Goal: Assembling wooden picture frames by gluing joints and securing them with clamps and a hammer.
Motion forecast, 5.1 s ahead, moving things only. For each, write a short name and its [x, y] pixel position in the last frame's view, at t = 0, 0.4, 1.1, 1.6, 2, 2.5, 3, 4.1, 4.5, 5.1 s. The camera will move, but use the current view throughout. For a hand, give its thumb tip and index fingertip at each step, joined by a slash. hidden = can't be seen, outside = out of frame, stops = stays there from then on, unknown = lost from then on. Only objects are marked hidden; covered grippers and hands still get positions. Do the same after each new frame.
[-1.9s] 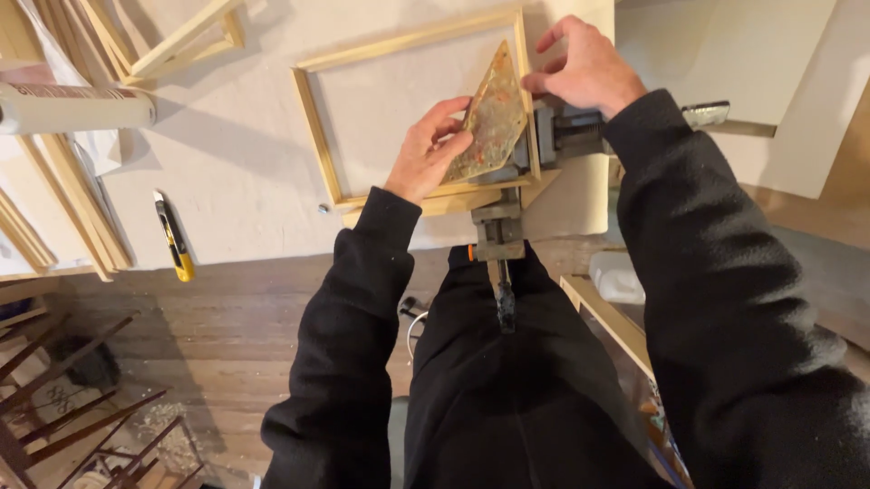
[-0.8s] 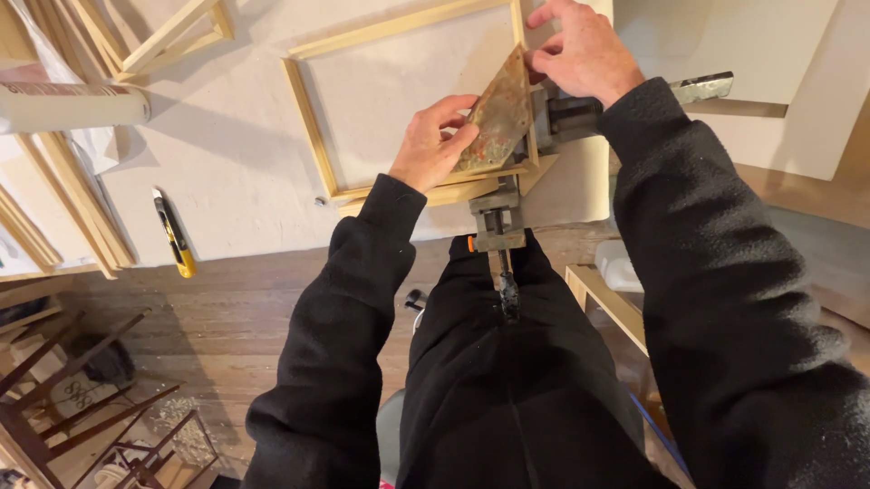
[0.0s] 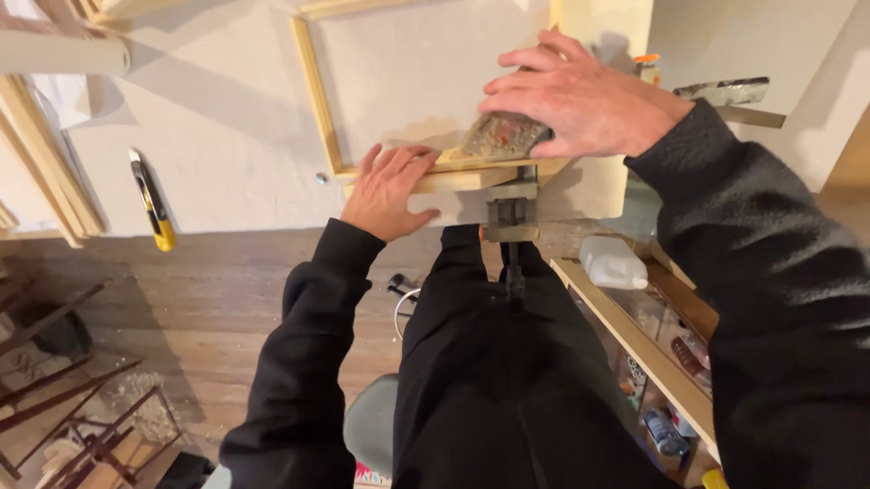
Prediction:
rusty triangular metal plate: [508, 133] [516, 139] [510, 140] [507, 129] [529, 105] [543, 93] [548, 86] [558, 93] stops
light wooden picture frame: [428, 82] [437, 81] [429, 84] [430, 83] [428, 68] [424, 54] [426, 52] [442, 46] [444, 44] [449, 45]
wooden spacer strip with pointed end: [455, 179] [461, 181] [464, 178] [496, 173] [507, 171] [520, 165] [525, 158] [531, 161] stops
left hand: [436, 204]/[440, 148] [418, 195]/[444, 163] [422, 197]/[435, 166] [475, 197]/[504, 174] [489, 188]/[512, 172] [503, 184]/[514, 169] [509, 181]/[516, 169] [517, 188]/[524, 172] stops
right hand: [535, 162]/[490, 104] [545, 166]/[498, 117] [533, 156]/[500, 105] [523, 147]/[505, 100] [626, 157]/[630, 147] [507, 293]/[530, 275] [505, 289]/[533, 275] [521, 279]/[501, 277] [501, 289]/[517, 273] [524, 284]/[492, 272]

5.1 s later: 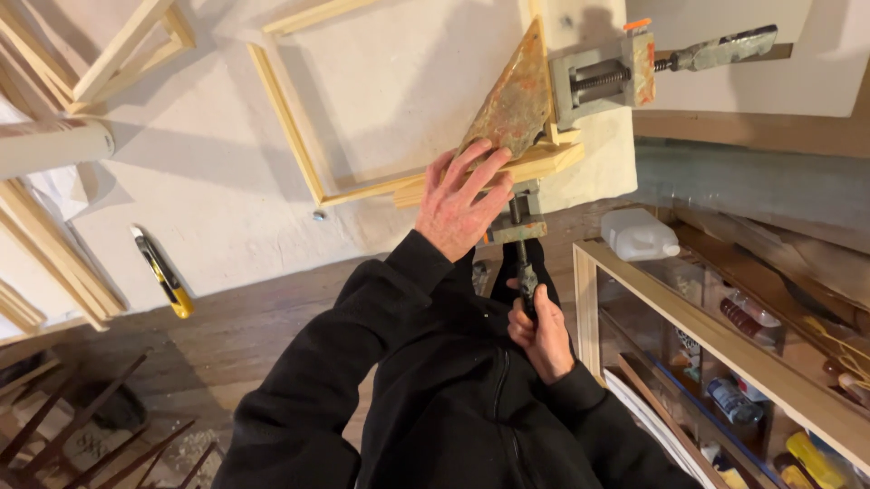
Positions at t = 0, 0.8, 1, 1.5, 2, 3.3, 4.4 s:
rusty triangular metal plate: [517, 101] [483, 116] [484, 112] [472, 117] [471, 119] [477, 104] [476, 113]
light wooden picture frame: [402, 87] [374, 117] [376, 110] [373, 99] [374, 97] [378, 101] [376, 110]
grey screw clamp with orange button: [518, 228] [488, 249] stops
grey screw clamp with orange button: [636, 71] [636, 71] [636, 71] [636, 71] [636, 71] [587, 84] [584, 94]
wooden spacer strip with pointed end: [514, 167] [459, 205] [460, 201] stops
left hand: [501, 191]/[502, 176] [502, 215]/[509, 163] [500, 210]/[510, 162] [502, 203]/[510, 160] [505, 198]/[509, 162] [507, 188]/[506, 153] [505, 191]/[506, 159]
right hand: [541, 285]/[508, 282] outside outside/[513, 6] outside [532, 5]/outside [674, 80]/[663, 41] [653, 41]/[648, 74]

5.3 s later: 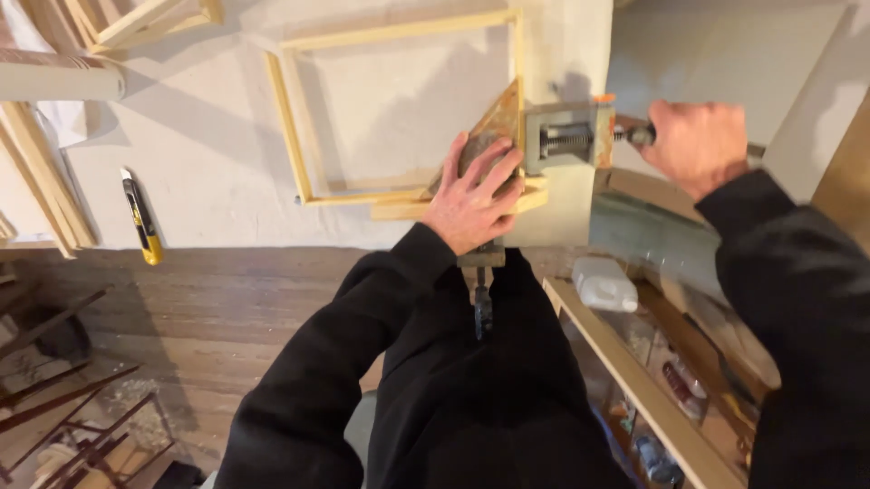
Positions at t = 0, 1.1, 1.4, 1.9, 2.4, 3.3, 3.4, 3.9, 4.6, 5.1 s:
rusty triangular metal plate: [496, 130] [516, 91] [513, 83] [498, 125] stops
light wooden picture frame: [402, 111] [408, 89] [407, 86] [408, 84] [414, 74] [422, 75] [423, 74] [437, 89] [440, 92] [442, 99]
grey screw clamp with orange button: [481, 258] [493, 228] [488, 225] [495, 218] [492, 218] [485, 223] [490, 233] stops
grey screw clamp with orange button: [598, 134] [602, 105] stops
wooden spacer strip with pointed end: [459, 206] [534, 177] [537, 169] [476, 184] [465, 187] [461, 188] [455, 181] [445, 178] stops
left hand: [508, 208]/[513, 179] [515, 191]/[533, 157] [513, 186]/[534, 153] [394, 179]/[410, 160] [399, 179]/[416, 165] [405, 179]/[420, 164] [405, 179]/[420, 162] [404, 178]/[419, 162] [408, 178]/[419, 162] [410, 200]/[428, 163]
right hand: [641, 136]/[661, 123] [486, 279]/[499, 287] [464, 239]/[536, 217] [463, 217]/[544, 188] [476, 219]/[527, 193] [475, 222]/[524, 196] [489, 221]/[536, 199] [536, 171]/[557, 177] stops

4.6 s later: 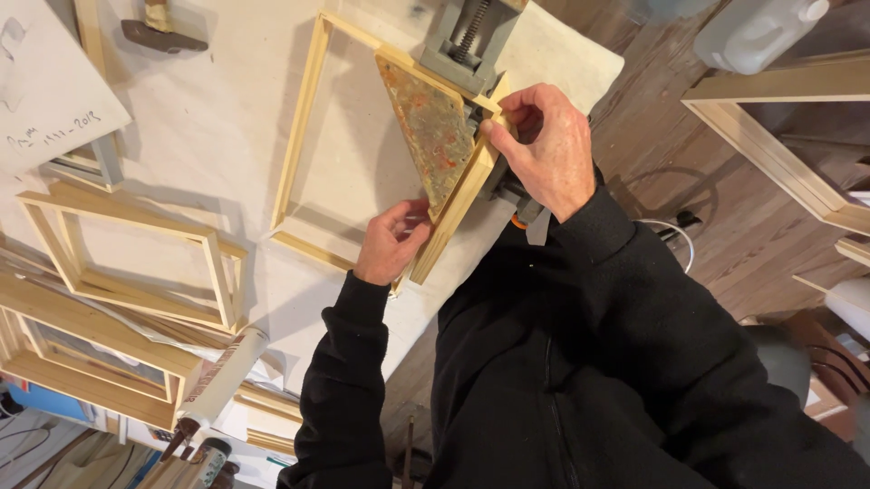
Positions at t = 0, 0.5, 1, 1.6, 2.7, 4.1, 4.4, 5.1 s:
rusty triangular metal plate: [431, 128] [429, 129] [429, 135] [421, 111] [425, 117] [440, 123] [436, 124] [432, 121]
light wooden picture frame: [375, 155] [377, 158] [375, 161] [381, 156] [380, 171] [395, 168] stops
left hand: [429, 225]/[430, 205] [439, 239]/[436, 200] [445, 236]/[437, 200] [481, 194]/[483, 138] [487, 209]/[479, 148] [487, 203]/[493, 141] stops
right hand: [488, 124]/[511, 109] [485, 129]/[510, 112] [489, 126]/[510, 116] [492, 124]/[514, 113] [505, 130]/[514, 128] [602, 256]/[609, 225] [608, 232]/[587, 250] [563, 236]/[592, 238]

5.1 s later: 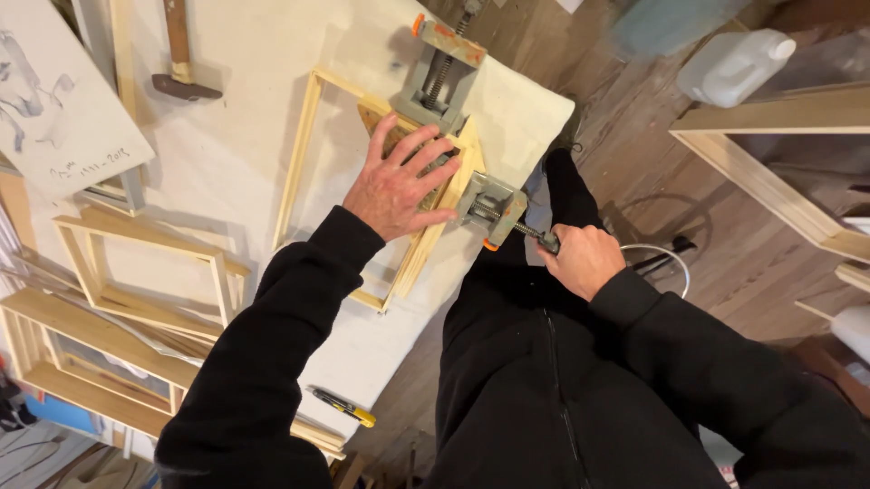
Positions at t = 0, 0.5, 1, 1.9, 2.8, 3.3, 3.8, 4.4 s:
rusty triangular metal plate: [402, 144] [388, 145] [419, 187] stops
light wooden picture frame: [367, 187] [378, 248] stops
grey screw clamp with orange button: [503, 216] [499, 219] [498, 239] stops
left hand: [455, 220]/[454, 163] [466, 166]/[462, 126] [428, 197]/[363, 158] [460, 271]/[444, 256] [468, 329]/[489, 335] [427, 407]/[420, 369] outside/[389, 444] [441, 459]/[433, 432]
right hand: [536, 246]/[565, 247] [530, 268]/[551, 243] [544, 239]/[544, 211] [465, 202]/[461, 129] [538, 259]/[530, 246] [443, 436]/[423, 409] [372, 486]/[353, 452] [353, 474]/[353, 480]

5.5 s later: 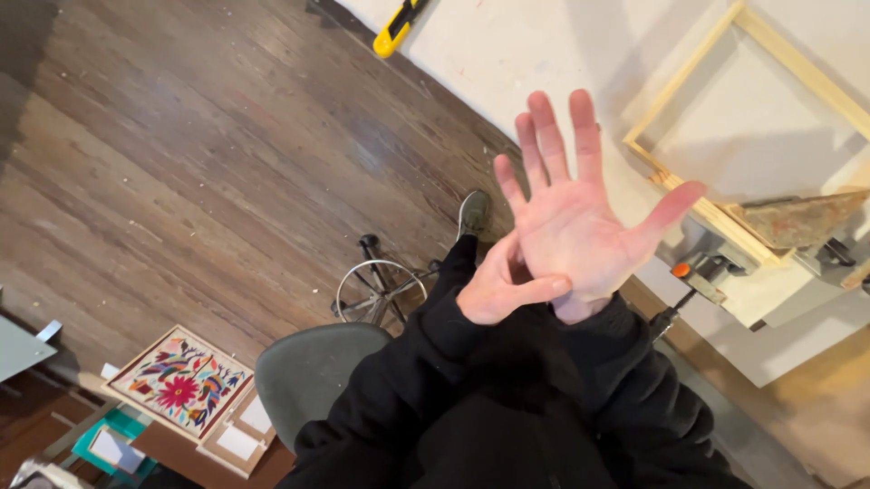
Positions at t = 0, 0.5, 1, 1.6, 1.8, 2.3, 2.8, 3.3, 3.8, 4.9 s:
small clump of metal nails: [628, 118] [628, 118] [628, 118] [628, 150] [623, 213] [614, 261] [580, 263] [569, 280] [602, 306] hidden
left hand: [557, 272]/[565, 212] [420, 170]/[480, 123] [482, 197]/[517, 169] [613, 155]/[623, 147] [608, 217]/[618, 207] [598, 258]/[606, 256] [564, 265]/[571, 256] [553, 276]/[561, 266] [587, 301]/[589, 303] [617, 143]/[626, 132]
right hand: [704, 193]/[577, 95] [480, 275]/[475, 171] [551, 207]/[541, 193] [601, 271]/[592, 283] [644, 252]/[651, 235] [621, 266]/[617, 258] [605, 276]/[607, 272] [576, 293]/[578, 271] [607, 321]/[612, 304] [810, 377]/[813, 374]

